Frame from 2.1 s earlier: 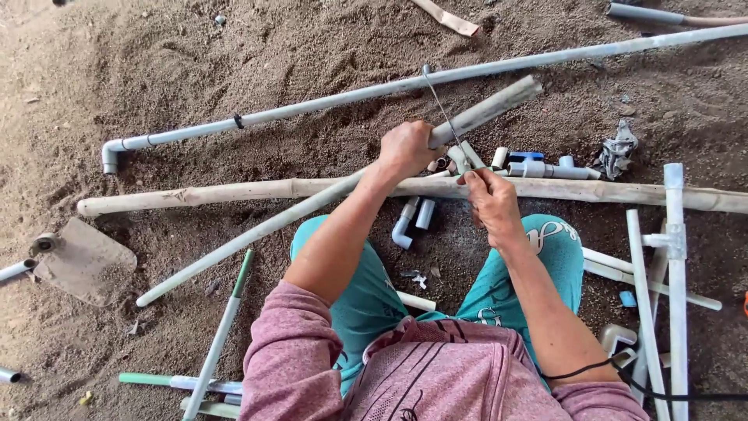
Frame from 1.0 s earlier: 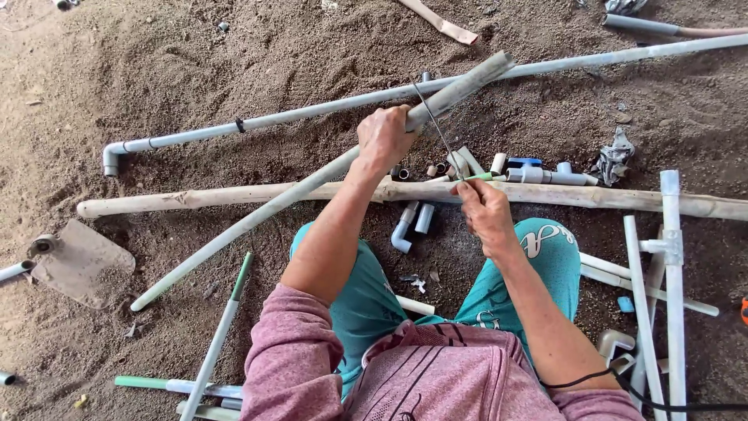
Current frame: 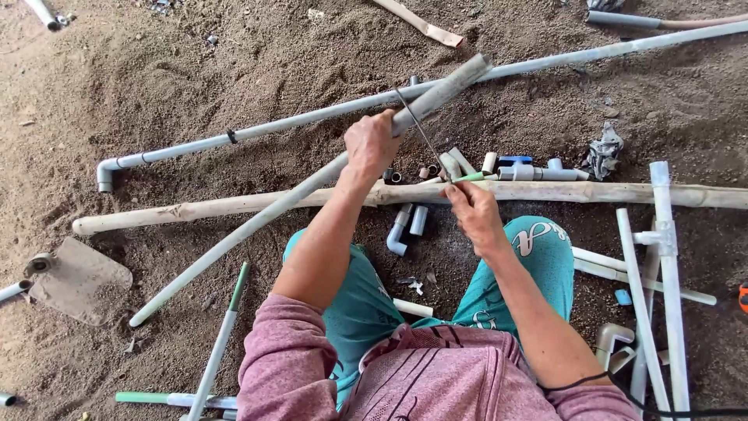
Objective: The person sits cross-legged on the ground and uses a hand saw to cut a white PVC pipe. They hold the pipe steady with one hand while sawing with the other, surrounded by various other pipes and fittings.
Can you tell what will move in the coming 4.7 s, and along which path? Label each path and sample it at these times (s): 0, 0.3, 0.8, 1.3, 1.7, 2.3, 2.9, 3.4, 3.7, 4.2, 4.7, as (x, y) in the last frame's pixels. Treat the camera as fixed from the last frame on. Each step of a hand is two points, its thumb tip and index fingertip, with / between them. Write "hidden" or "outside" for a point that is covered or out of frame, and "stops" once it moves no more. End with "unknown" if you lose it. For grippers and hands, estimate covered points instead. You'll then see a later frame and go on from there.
long grey-white PVC pipe: (307, 187) (317, 192) (306, 186) (311, 188) (306, 184) (311, 185) (309, 187) (307, 184) (324, 200) (328, 202) (322, 201)
left hand: (397, 132)/(392, 124) (408, 143)/(401, 134) (392, 129)/(388, 124) (400, 137)/(393, 129) (395, 130)/(388, 122) (404, 136)/(395, 124) (404, 140)/(393, 138) (399, 140)/(389, 134) (420, 169)/(408, 164) (431, 161)/(418, 150) (414, 153)/(410, 149)

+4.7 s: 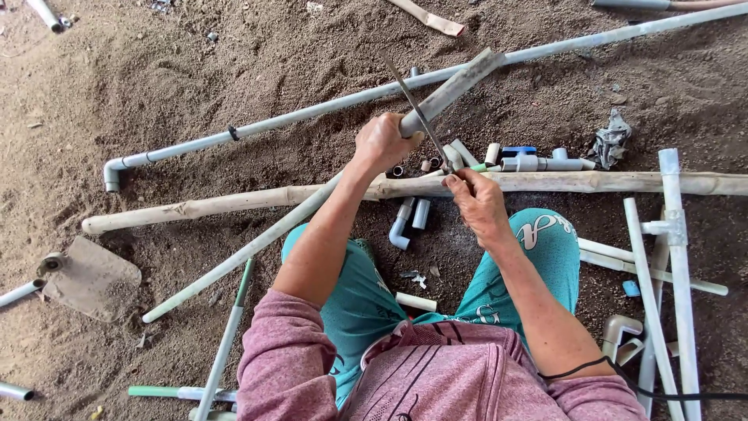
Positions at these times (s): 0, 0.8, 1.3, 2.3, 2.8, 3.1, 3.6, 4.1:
left hand: (415, 141)/(411, 138) (399, 121)/(396, 116) (415, 135)/(410, 128) (422, 140)/(418, 133) (437, 155)/(426, 152) (438, 156)/(428, 154) (433, 149)/(424, 143) (415, 128)/(410, 123)
right hand: (450, 176)/(446, 182) (448, 170)/(442, 177) (446, 164)/(440, 172) (454, 159)/(446, 167) (459, 163)/(450, 176) (458, 166)/(452, 177) (463, 164)/(454, 177) (452, 155)/(446, 168)

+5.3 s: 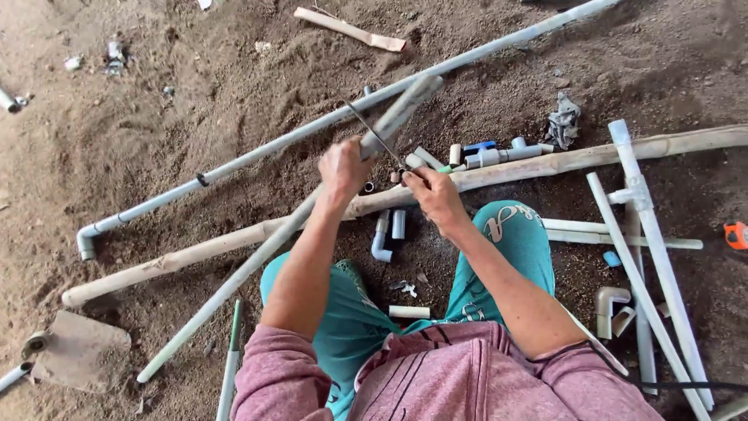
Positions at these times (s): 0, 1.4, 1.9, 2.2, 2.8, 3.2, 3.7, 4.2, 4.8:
long grey-white PVC pipe: (292, 223) (303, 224) (326, 206) (317, 200) (326, 213) (321, 214) (303, 212) (297, 212) (310, 220)
thin hacksaw blade: (376, 136) (400, 152) (403, 133) (398, 135) (403, 132) (397, 129) (388, 135) stops
left hand: (371, 154)/(363, 151) (384, 162)/(377, 148) (396, 148)/(393, 144) (380, 139)/(378, 138) (398, 158)/(393, 152) (399, 157)/(390, 151) (376, 147)/(371, 144) (370, 146)/(364, 139) (385, 160)/(379, 154)
right hand: (407, 174)/(404, 181) (438, 198)/(434, 208) (433, 171)/(428, 185) (434, 183)/(431, 195) (431, 171)/(428, 184) (427, 169)/(423, 182) (422, 176)/(419, 188) (427, 189)/(422, 202) (424, 179)/(420, 190)

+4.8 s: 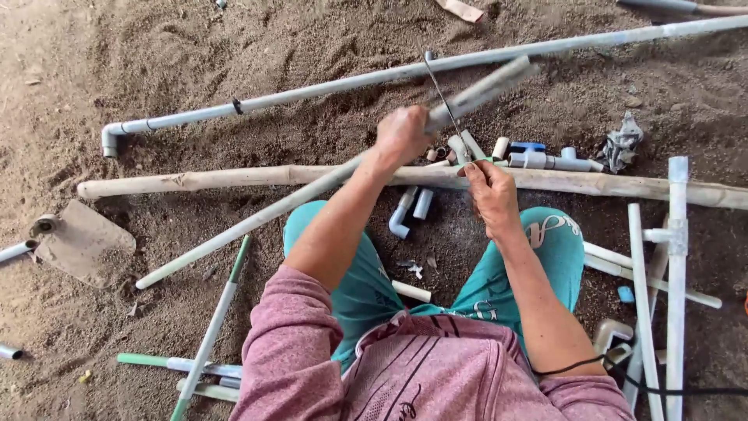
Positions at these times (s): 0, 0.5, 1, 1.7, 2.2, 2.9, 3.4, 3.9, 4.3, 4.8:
long grey-white PVC pipe: (335, 177) (332, 176) (329, 171) (344, 173) (363, 167) (377, 163) (353, 173) (334, 170) (347, 171) (335, 174)
thin hacksaw blade: (448, 110) (449, 118) (449, 114) (455, 110) (458, 98) (461, 109) (457, 119) (442, 117) (450, 119) (442, 115)
left hand: (429, 135)/(424, 127) (427, 126)/(422, 118) (422, 122)/(421, 115) (440, 122)/(432, 127) (450, 121)/(449, 123) (460, 126)/(447, 125) (439, 137)/(436, 133) (422, 126)/(420, 123) (434, 133)/(429, 127) (427, 135)/(423, 126)
right hand: (470, 165)/(461, 175) (473, 175)/(464, 185) (471, 166)/(462, 178) (473, 166)/(467, 172) (481, 162)/(478, 172) (475, 156)/(471, 166) (474, 163)/(465, 176) (467, 179)/(458, 190) stops

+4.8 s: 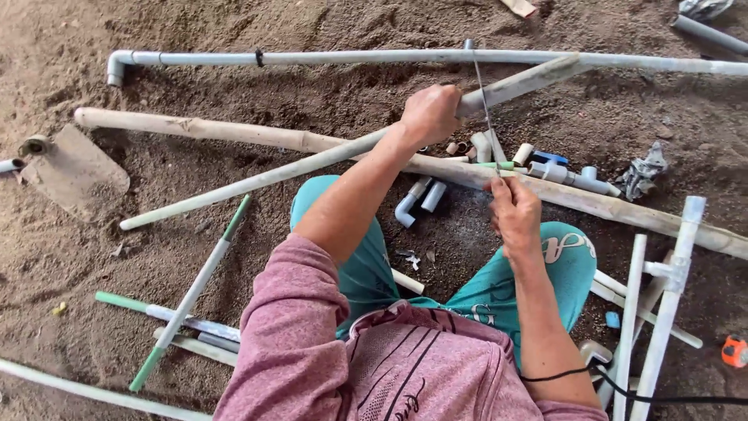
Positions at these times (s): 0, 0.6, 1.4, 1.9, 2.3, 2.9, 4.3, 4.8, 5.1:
long grey-white PVC pipe: (354, 147) (348, 153) (334, 143) (329, 143) (321, 137) (321, 143) (334, 157) stops
left hand: (457, 124)/(455, 114) (454, 127)/(453, 121) (445, 105)/(442, 95) (452, 104)/(453, 93) (446, 92)/(446, 78) (442, 95)/(442, 90) (453, 128)/(445, 116) (455, 127)/(445, 115) (459, 130)/(450, 121)
right hand: (497, 176)/(484, 189) (496, 169)/(482, 177) (493, 180)/(480, 188) (499, 165)/(486, 175) (494, 163)/(481, 173) (493, 175)/(478, 184) (491, 162)/(476, 170) (489, 168)/(476, 175) (489, 174)/(475, 180)

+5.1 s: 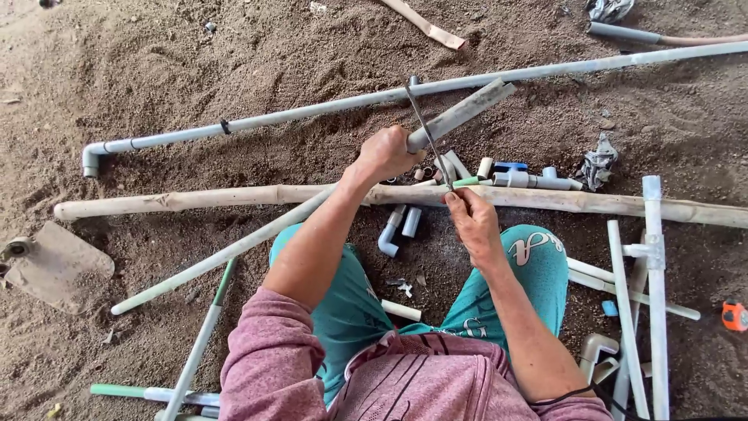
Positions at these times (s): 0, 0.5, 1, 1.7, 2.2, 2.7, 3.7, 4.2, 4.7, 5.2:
long grey-white PVC pipe: (313, 203) (317, 197) (317, 195) (315, 193) (314, 195) (312, 195) (305, 187) (298, 185) (309, 192) (311, 188)
left hand: (420, 158)/(410, 151) (415, 149)/(414, 137) (413, 151)/(411, 142) (411, 149)/(407, 142) (408, 152)/(404, 145) (409, 149)/(406, 140) (404, 138)/(398, 132) (394, 131)/(388, 124) (407, 150)/(401, 139) (409, 139)/(403, 132)
right hand: (452, 193)/(442, 201) (455, 185)/(446, 193) (455, 181)/(445, 189) (452, 178)/(442, 187) (451, 185)/(440, 194) (453, 193)/(443, 200) (445, 177)/(436, 186) (446, 189)/(437, 199) (453, 191)/(444, 202) (455, 186)/(449, 199)

